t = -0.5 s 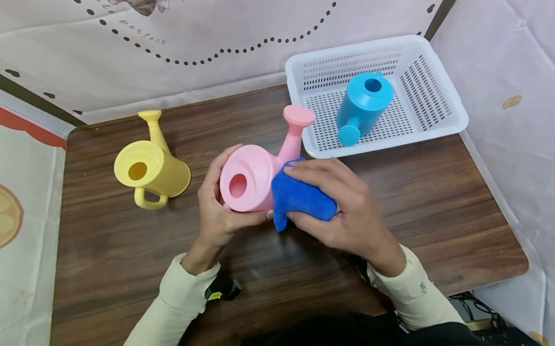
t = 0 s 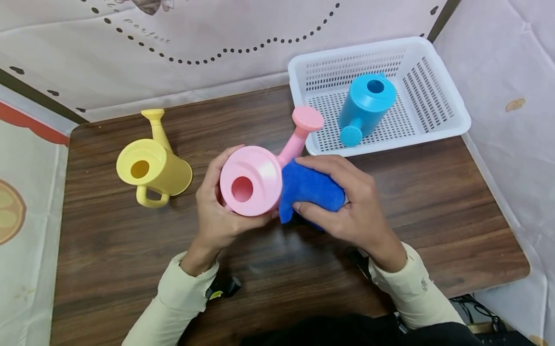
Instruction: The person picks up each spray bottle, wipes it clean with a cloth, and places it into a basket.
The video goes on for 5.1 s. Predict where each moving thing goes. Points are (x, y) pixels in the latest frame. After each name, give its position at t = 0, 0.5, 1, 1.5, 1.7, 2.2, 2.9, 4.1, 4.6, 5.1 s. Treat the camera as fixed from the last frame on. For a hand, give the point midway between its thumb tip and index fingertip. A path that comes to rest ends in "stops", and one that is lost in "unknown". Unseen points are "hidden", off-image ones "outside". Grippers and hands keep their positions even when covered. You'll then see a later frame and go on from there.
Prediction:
pink watering can: (253, 181) (247, 183) (242, 180) (263, 234) (260, 230) (248, 178) (264, 176) (244, 167) (239, 174) (245, 186)
dark blue cloth: (310, 191) (312, 181) (309, 189) (329, 196) (327, 201) (326, 201) (283, 207) (310, 185) (314, 178) (316, 194)
left hand: (249, 179) (242, 182) (236, 180) (240, 208) (237, 205) (233, 178) (251, 181) (217, 159) (212, 179) (224, 178)
right hand: (289, 181) (292, 171) (289, 177) (307, 178) (304, 182) (302, 190) (264, 207) (289, 183) (292, 173) (293, 187)

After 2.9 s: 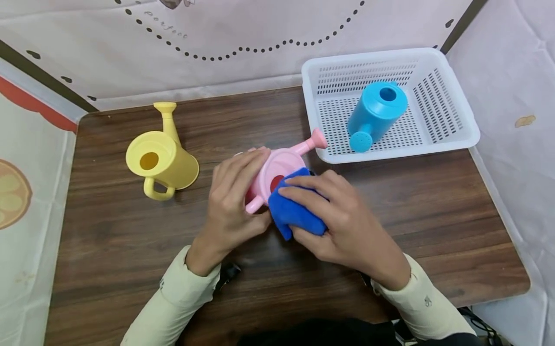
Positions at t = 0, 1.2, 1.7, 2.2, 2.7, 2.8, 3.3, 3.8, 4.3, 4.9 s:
pink watering can: (276, 175) (256, 165) (252, 171) (258, 184) (258, 200) (259, 199) (256, 194) (261, 193) (265, 194) (258, 197)
dark blue cloth: (295, 207) (323, 186) (328, 179) (328, 195) (319, 203) (310, 205) (311, 194) (304, 198) (306, 207) (311, 216)
left hand: (263, 180) (231, 156) (225, 176) (237, 175) (244, 190) (248, 195) (244, 202) (248, 210) (266, 226) (254, 229)
right hand: (276, 206) (302, 183) (306, 174) (306, 188) (294, 204) (288, 214) (289, 197) (284, 194) (284, 203) (287, 211)

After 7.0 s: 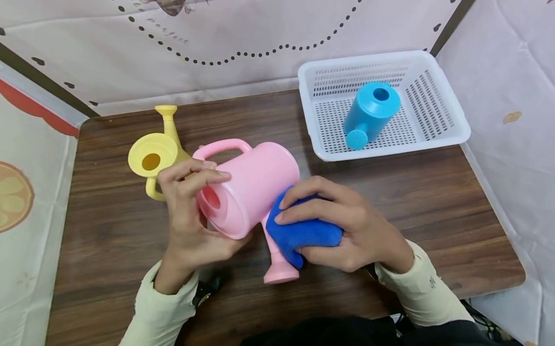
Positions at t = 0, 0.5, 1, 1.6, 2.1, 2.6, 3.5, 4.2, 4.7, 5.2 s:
pink watering can: (251, 187) (247, 187) (260, 192) (260, 192) (251, 190) (260, 192) (267, 195) (268, 197) (274, 201) (268, 150)
dark blue cloth: (302, 229) (320, 190) (331, 176) (337, 188) (310, 207) (310, 203) (309, 195) (318, 194) (316, 211) (421, 197)
left hand: (223, 196) (225, 192) (237, 194) (230, 181) (231, 180) (247, 189) (259, 193) (259, 197) (267, 206) (239, 171)
right hand: (279, 226) (294, 188) (307, 167) (312, 177) (291, 199) unknown

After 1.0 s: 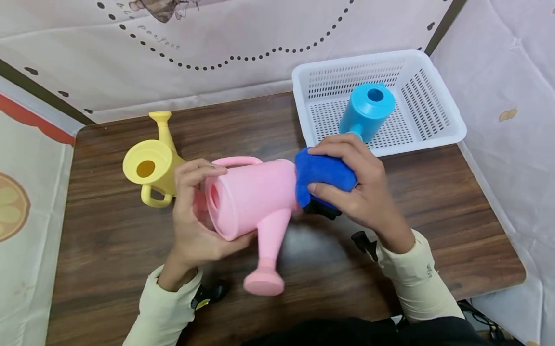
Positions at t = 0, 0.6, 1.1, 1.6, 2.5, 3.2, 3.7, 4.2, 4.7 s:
pink watering can: (253, 197) (253, 197) (243, 195) (254, 196) (261, 200) (261, 201) (268, 205) (260, 155) (302, 69)
dark blue cloth: (324, 179) (331, 191) (305, 210) (304, 207) (302, 199) (311, 198) (309, 215) (413, 200) (334, 242)
left hand: (229, 199) (222, 187) (223, 186) (241, 193) (252, 198) (253, 202) (261, 210) (231, 176) (264, 96)
right hand: (300, 170) (305, 180) (285, 203) unknown

